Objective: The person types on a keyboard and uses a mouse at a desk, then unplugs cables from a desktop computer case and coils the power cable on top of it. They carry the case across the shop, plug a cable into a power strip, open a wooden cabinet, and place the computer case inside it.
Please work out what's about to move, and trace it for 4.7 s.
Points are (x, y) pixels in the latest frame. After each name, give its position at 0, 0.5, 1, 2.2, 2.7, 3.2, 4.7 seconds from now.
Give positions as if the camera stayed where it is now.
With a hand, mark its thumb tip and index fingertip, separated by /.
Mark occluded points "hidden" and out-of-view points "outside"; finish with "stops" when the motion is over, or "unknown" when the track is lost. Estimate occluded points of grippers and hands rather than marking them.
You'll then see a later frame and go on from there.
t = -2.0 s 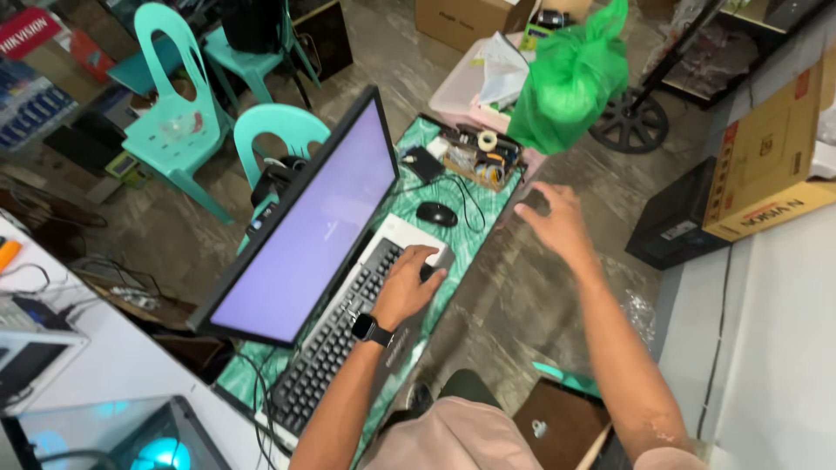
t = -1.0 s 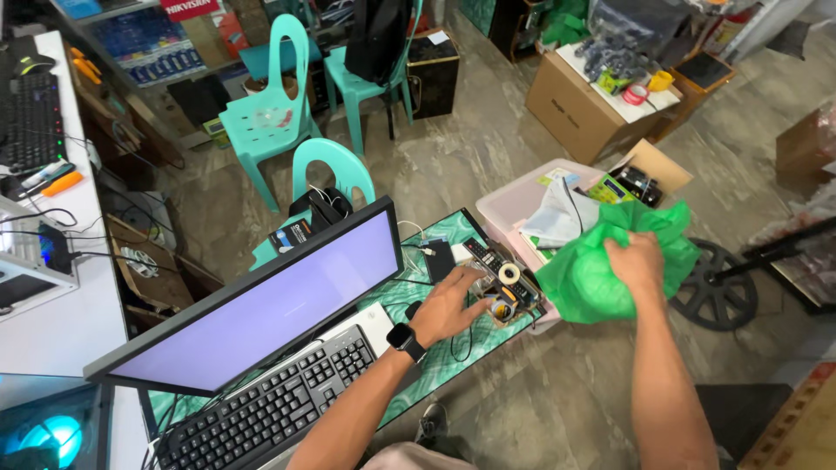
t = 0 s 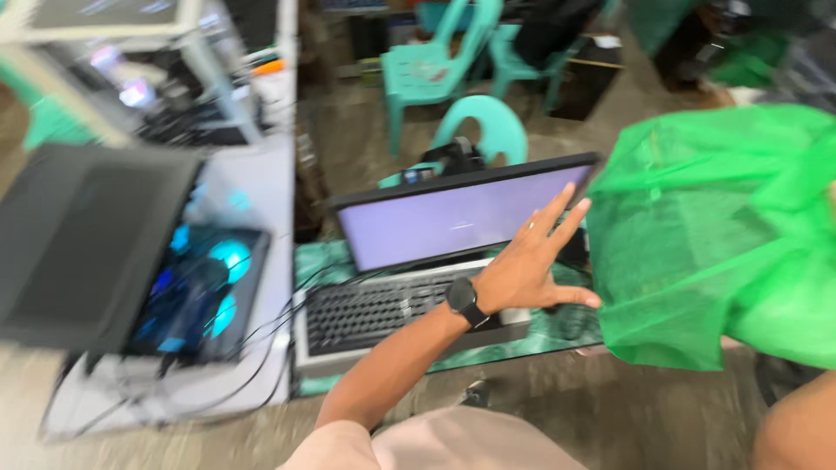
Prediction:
green tied bag: (718, 235) (257, 193) outside outside outside stops
left hand: (594, 308)/(583, 201) (208, 346)/(90, 249) (41, 296)/outside outside outside outside outside
right hand: (757, 198)/(763, 193) (137, 135)/(155, 123) outside outside outside outside outside

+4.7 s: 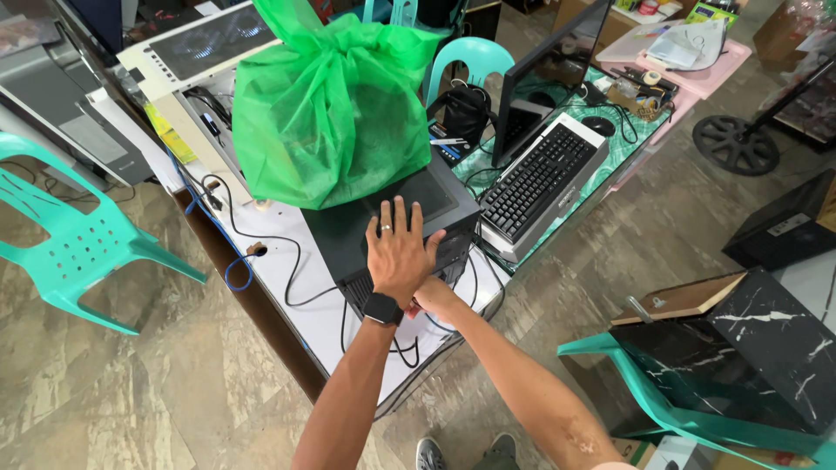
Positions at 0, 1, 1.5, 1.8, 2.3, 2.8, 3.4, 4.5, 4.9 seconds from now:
black power cable: (313, 299) (313, 299) (313, 299) (313, 299) (313, 299) (313, 299) (313, 299) (391, 350) (381, 352)
left hand: (440, 231)/(414, 203) (441, 231)/(416, 202) (439, 232)/(413, 206) (434, 232)/(417, 210) (435, 231)/(419, 211) (435, 231)/(418, 211) (434, 231)/(418, 213) (420, 237)/(417, 219) (419, 239)/(415, 222)
right hand: (397, 287)/(398, 300) (401, 287)/(406, 301) (403, 290)/(405, 302) (403, 291)/(413, 309) (404, 290)/(406, 304) (398, 291)/(407, 290) (402, 311)/(410, 312) (367, 305)/(365, 316) (366, 304)/(368, 326)

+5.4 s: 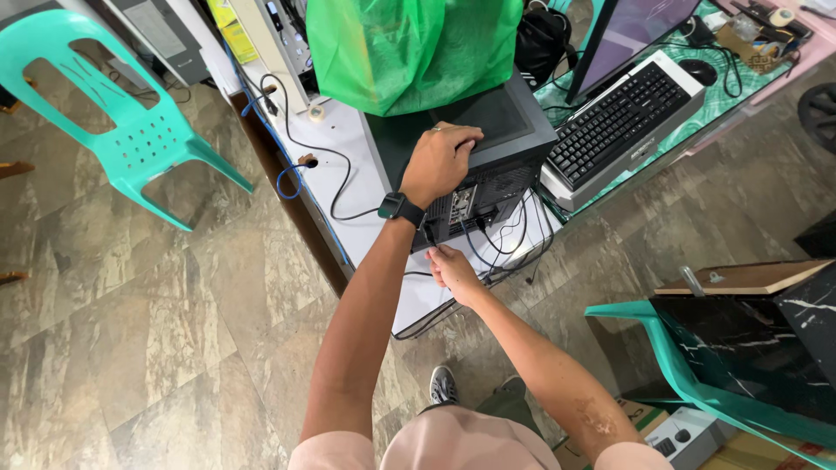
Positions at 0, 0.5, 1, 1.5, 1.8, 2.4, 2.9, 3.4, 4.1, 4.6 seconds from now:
right hand: (425, 242)/(422, 255) (427, 244)/(424, 256) (423, 241)/(422, 255) (421, 238)/(420, 252) (424, 236)/(421, 251) (423, 236)/(420, 249) (417, 219)/(415, 232) (417, 219)/(415, 233) (420, 249)/(413, 256) (435, 244)/(432, 244)

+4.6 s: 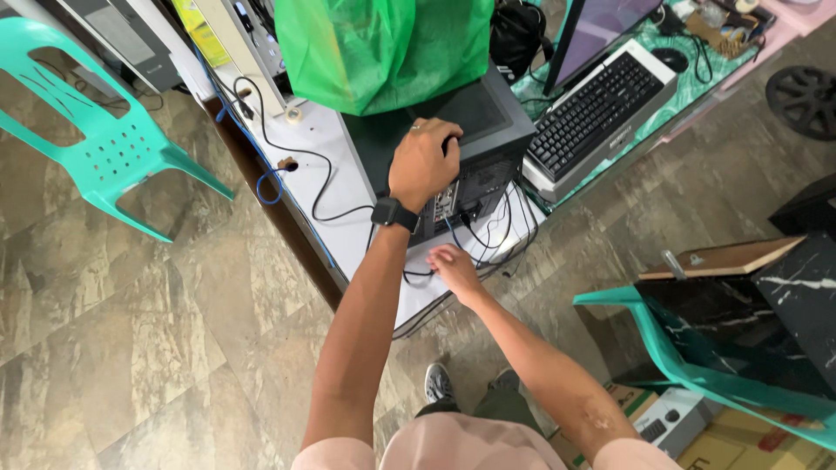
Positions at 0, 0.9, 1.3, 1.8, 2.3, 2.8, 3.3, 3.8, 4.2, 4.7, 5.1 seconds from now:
black power cable: (415, 274) (415, 274) (415, 274) (415, 274) (415, 274) (415, 274) (420, 263) (400, 241) (376, 245) (364, 200) (355, 174)
left hand: (452, 141)/(457, 136) (453, 131)/(457, 128) (453, 135)/(456, 132) (454, 134)/(457, 131) (454, 131)/(457, 129) (455, 130)/(458, 130) (459, 128)/(460, 124) (460, 127)/(461, 125) (460, 119)/(461, 112) (328, 119)/(336, 124) (244, 122)/(234, 114)
right hand: (424, 244)/(420, 244) (445, 209)/(446, 198) (449, 221)/(449, 215) (457, 208)/(464, 198) (453, 206)/(469, 201) (452, 224)/(463, 214) (431, 246)/(429, 242) (395, 239)/(398, 224) (391, 260)/(385, 249) (285, 209)/(296, 205) (264, 163)/(276, 140)

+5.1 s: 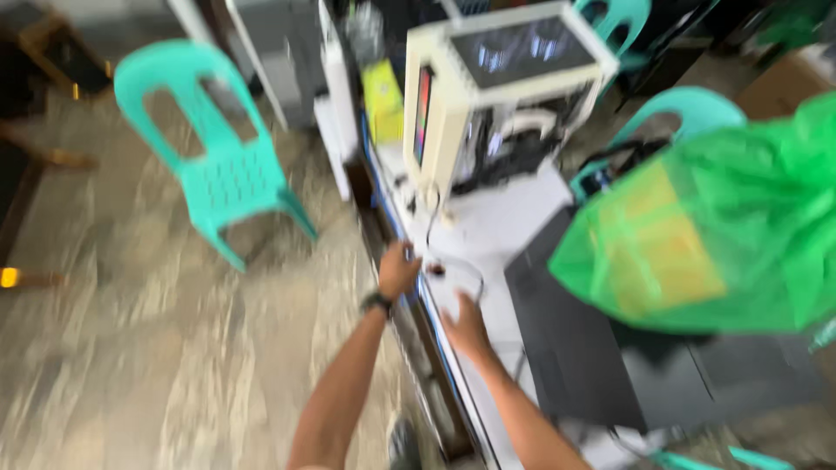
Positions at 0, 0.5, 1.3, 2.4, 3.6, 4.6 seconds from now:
black power cable: (479, 290) (479, 290) (460, 271) (522, 405) outside (705, 433)
left hand: (428, 252)/(416, 238) (427, 213)/(408, 173) (437, 213)/(435, 186) outside outside outside
right hand: (435, 300)/(452, 275) (434, 278)/(446, 254) (452, 270)/(487, 248) outside outside outside

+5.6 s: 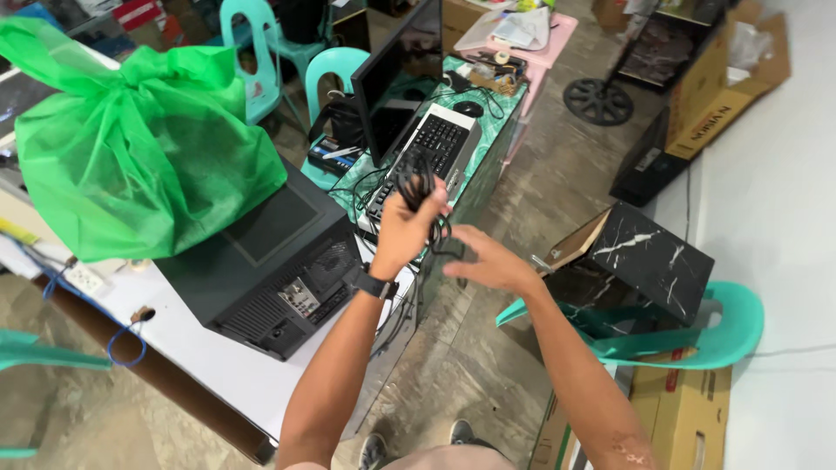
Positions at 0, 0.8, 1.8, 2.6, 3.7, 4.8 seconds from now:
black power cable: (423, 202) (427, 228) (364, 218) (326, 217) (285, 201) (278, 199)
left hand: (439, 193)/(442, 192) (452, 255)/(429, 219) (384, 224)/(370, 208) (319, 244)/(305, 224) (284, 218)/(266, 200) (291, 215)/(260, 190)
right hand: (448, 267)/(448, 232) (438, 228)/(421, 204) (372, 204)/(355, 178) (329, 209)/(319, 176) (294, 219)/(279, 197) (270, 168)/(282, 175)

